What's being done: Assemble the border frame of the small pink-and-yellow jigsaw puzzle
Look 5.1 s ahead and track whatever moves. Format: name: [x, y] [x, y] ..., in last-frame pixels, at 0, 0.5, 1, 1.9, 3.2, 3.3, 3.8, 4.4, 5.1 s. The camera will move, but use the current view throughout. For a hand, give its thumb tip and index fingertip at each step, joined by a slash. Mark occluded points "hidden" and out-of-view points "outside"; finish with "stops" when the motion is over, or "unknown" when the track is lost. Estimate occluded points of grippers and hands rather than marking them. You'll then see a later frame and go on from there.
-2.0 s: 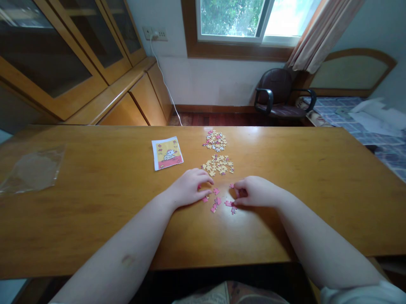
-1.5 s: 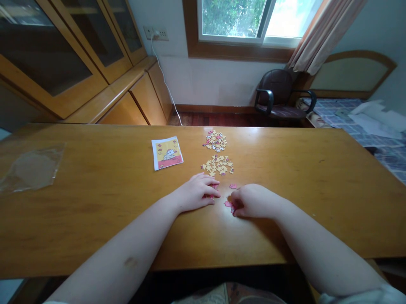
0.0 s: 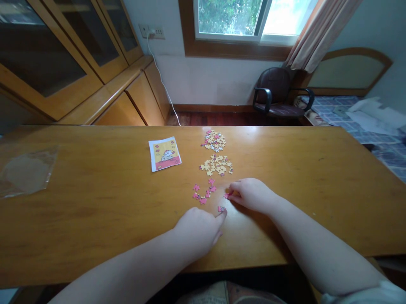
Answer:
pink puzzle piece with white pattern: [221, 209] [213, 202] [214, 203] [211, 203] [210, 208] stops
left hand: [220, 233]/[223, 213] [215, 220]/[214, 204] [199, 196]/[198, 194] [203, 197]/[201, 198] [203, 198]/[200, 198] [202, 198]/[200, 198] [201, 198]/[199, 199] [203, 199]/[202, 198] [202, 200]/[203, 196]
right hand: [228, 196]/[231, 195] [233, 195]/[224, 196] [231, 195]/[229, 193] [225, 216]/[216, 206] [218, 215]/[211, 196] [217, 217]/[209, 194] [218, 211]/[213, 191] [218, 217]/[209, 194] [219, 216]/[217, 211]

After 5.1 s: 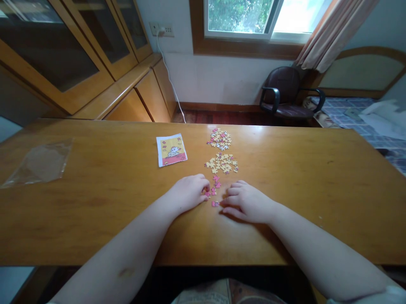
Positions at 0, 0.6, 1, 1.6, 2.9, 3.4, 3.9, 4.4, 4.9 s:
pink puzzle edge piece: [213, 193] [214, 197] stops
left hand: [207, 196]/[207, 193] [213, 196]/[215, 196] [214, 195]/[216, 195] [215, 197]/[216, 197] [212, 197]/[212, 198] [212, 197]/[211, 198] [213, 209]/[208, 196] [212, 204]/[209, 199] [201, 182]/[199, 181]
right hand: [223, 213]/[221, 208] [223, 222]/[216, 209] [223, 222]/[218, 211] [223, 219]/[219, 209] [222, 225]/[217, 209] [222, 224]/[216, 209] [222, 223]/[219, 211] [222, 219]/[218, 208] [219, 222]/[210, 191]

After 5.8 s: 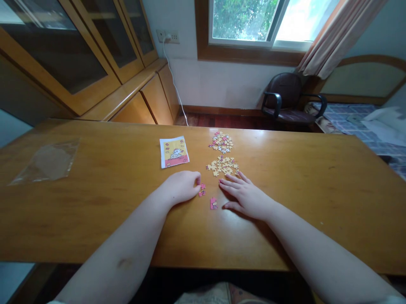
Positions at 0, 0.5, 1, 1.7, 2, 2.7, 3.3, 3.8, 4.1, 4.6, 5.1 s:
pink puzzle piece with white pattern: [214, 206] [214, 206] [214, 206] [214, 206] [213, 206] [213, 207] [213, 206] [213, 206] [213, 206] [213, 206] [213, 198]
pink and yellow puzzle edge piece: [202, 193] [202, 192] [203, 194] [207, 196] [212, 193] [214, 196] [214, 196] [214, 196] [214, 196] [214, 196] [213, 189]
left hand: [200, 186]/[198, 187] [200, 194]/[197, 192] [198, 195]/[198, 194] [203, 197]/[206, 196] [209, 191]/[209, 193] [213, 194]/[211, 195] [212, 194]/[211, 197] [212, 194]/[211, 196] [212, 194]/[211, 195] [211, 193]/[209, 194] [209, 185]/[210, 186]
right hand: [223, 208]/[218, 185] [224, 212]/[219, 202] [223, 218]/[217, 204] [223, 214]/[217, 204] [223, 222]/[214, 207] [224, 224]/[213, 208] [223, 224]/[212, 207] [223, 224]/[212, 206] [223, 224]/[212, 206] [223, 224]/[212, 207] [224, 218]/[214, 199]

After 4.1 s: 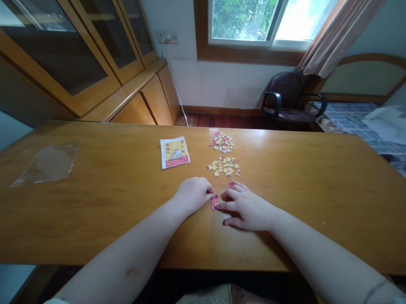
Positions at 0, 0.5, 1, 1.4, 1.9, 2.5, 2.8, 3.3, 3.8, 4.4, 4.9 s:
pink puzzle piece with white pattern: [214, 207] [214, 207] [215, 199] [215, 195] stops
pink puzzle edge piece: [214, 202] [214, 202] [215, 195] [214, 190] stops
pink and yellow puzzle edge piece: [215, 197] [215, 197] [215, 190] [215, 186] stops
pink puzzle corner piece: hidden hidden hidden hidden hidden hidden hidden [244, 187] [243, 188] [221, 202] [227, 197]
left hand: [213, 195]/[212, 196] [212, 194]/[211, 195] [210, 186]/[211, 186] [204, 179]/[205, 176] [207, 184]/[207, 179] [204, 187]/[206, 185] [209, 189]/[211, 183] [214, 194]/[213, 185] [213, 194]/[212, 185] [212, 194]/[211, 184] [225, 203]/[222, 203]
right hand: [225, 225]/[214, 208] [225, 225]/[214, 208] [226, 219]/[216, 200] [225, 219]/[214, 195] [225, 207]/[219, 189] [242, 182]/[238, 182] [239, 186]/[239, 186] [244, 184]/[243, 185] [245, 190]/[243, 191] [223, 204]/[220, 205] [228, 195]/[226, 195]

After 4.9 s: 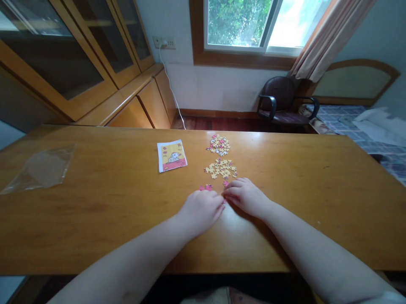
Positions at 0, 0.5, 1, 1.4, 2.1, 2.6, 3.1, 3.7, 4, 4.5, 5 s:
small pink puzzle piece: hidden hidden hidden hidden hidden [246, 187] [245, 187] [244, 185] [244, 185] [241, 185] [229, 190]
left hand: [222, 205]/[219, 205] [236, 235]/[237, 226] [242, 237]/[233, 212] [242, 238]/[233, 213] [242, 235]/[234, 212] [243, 234]/[234, 212] [243, 234]/[238, 208] [244, 232]/[238, 206] stops
right hand: [226, 197]/[223, 197] [235, 192]/[233, 195] [241, 181]/[241, 183] [242, 180]/[242, 183] [241, 200]/[238, 202] [248, 181]/[248, 184] [246, 182]/[241, 185] [245, 186]/[242, 185] [245, 186]/[243, 184] [245, 184]/[240, 185] [232, 189]/[228, 189]

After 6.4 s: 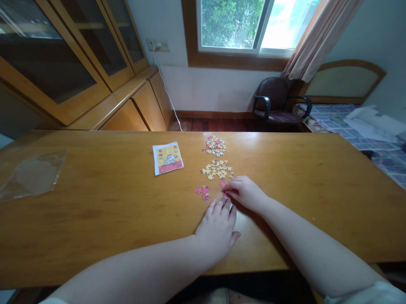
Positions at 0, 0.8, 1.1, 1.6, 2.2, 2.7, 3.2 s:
right hand: [225, 192]/[223, 192] [240, 198]/[229, 200] [239, 198]/[227, 199] [234, 197]/[228, 197] [238, 189]/[230, 186] [240, 192]/[231, 193] [240, 183]/[239, 184]

